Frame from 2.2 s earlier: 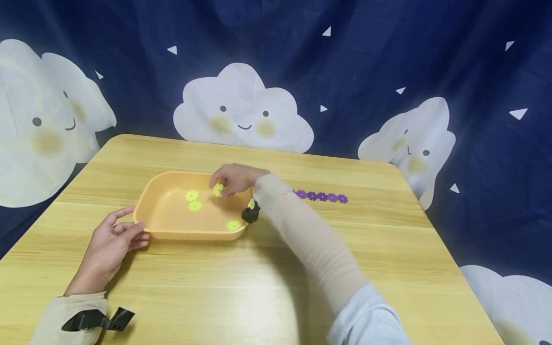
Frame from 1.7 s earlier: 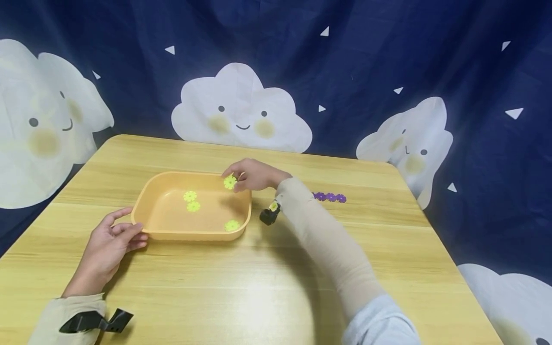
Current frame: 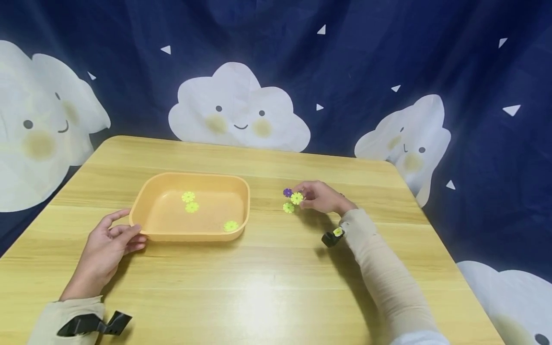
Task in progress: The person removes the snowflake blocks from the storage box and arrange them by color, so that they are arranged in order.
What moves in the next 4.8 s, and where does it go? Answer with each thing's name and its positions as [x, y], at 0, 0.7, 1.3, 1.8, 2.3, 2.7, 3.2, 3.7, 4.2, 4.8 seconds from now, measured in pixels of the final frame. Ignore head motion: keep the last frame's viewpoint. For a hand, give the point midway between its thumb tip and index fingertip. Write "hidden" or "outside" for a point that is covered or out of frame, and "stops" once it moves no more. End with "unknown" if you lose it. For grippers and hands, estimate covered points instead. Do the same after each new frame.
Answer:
right hand: [295, 200] [298, 208] [298, 210] [294, 200] [282, 191] [269, 185] [247, 183] [220, 183] [201, 186] [185, 201]

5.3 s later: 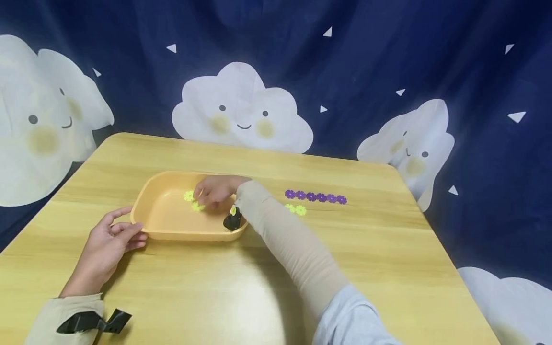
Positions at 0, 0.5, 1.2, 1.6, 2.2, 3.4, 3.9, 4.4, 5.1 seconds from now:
yellow snowflake block: [198, 206] [207, 204] [210, 206] [210, 203] [213, 192] [251, 181] [278, 187] [297, 195] [311, 205]
right hand: [194, 202] [201, 206] [209, 208] [210, 205] [207, 196] [248, 181] [276, 187] [294, 197] [309, 207]

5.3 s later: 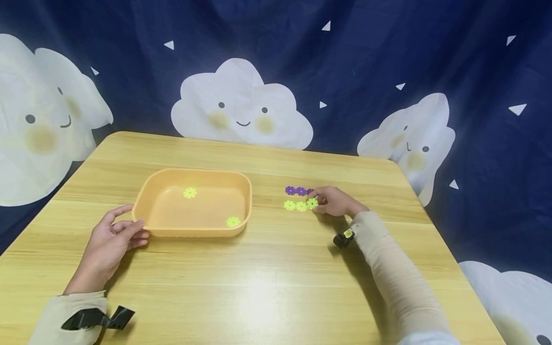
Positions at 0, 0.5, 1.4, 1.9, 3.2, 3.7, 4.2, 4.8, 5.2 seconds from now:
yellow snowflake block: [190, 193] [190, 193] [190, 193] [190, 193] [190, 193] [191, 195] [194, 200] [195, 206] [195, 205]
right hand: [309, 205] [310, 207] [292, 192] [262, 179] [190, 183] [182, 189] [192, 200] [194, 205] [193, 207]

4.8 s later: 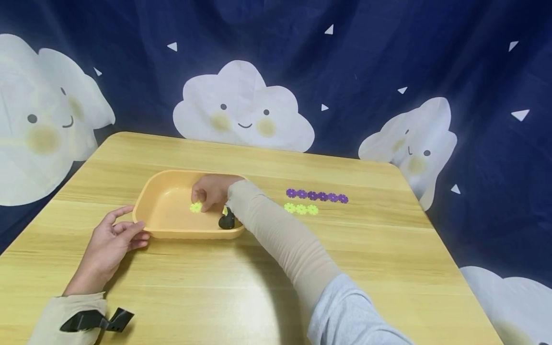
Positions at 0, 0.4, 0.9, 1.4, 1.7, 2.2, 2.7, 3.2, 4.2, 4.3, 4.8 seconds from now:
yellow snowflake block: [196, 207] [196, 207] [198, 202] [200, 194] [203, 189] [221, 181] [250, 175] [280, 183] [310, 198] [313, 200] [324, 205]
right hand: [195, 207] [193, 208] [196, 203] [193, 195] [197, 189] [216, 181] [247, 173] [276, 183] [308, 197] [311, 199] [322, 206]

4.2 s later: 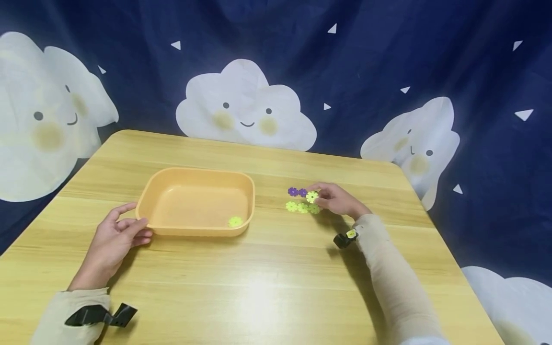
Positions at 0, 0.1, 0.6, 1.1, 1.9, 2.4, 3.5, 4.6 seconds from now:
yellow snowflake block: [312, 196] [315, 198] [326, 204] [326, 207] stops
right hand: [310, 196] [313, 198] [324, 205] [322, 208] [322, 208] [302, 192] [220, 186] [197, 176]

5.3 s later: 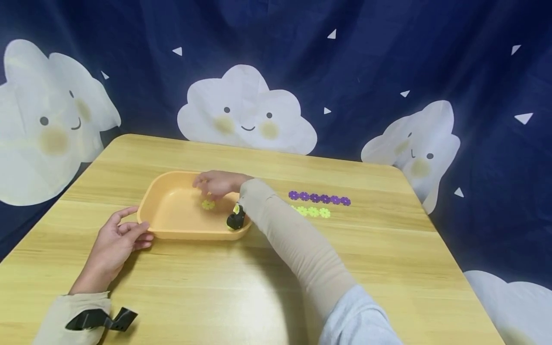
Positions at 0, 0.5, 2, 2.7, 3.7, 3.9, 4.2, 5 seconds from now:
yellow snowflake block: [208, 204] [207, 205] [212, 195] [225, 185] [278, 181] [290, 182] [305, 187] [335, 202]
right hand: [192, 187] [203, 197] [205, 202] [218, 188] [274, 182] [286, 183] [302, 189] [333, 203]

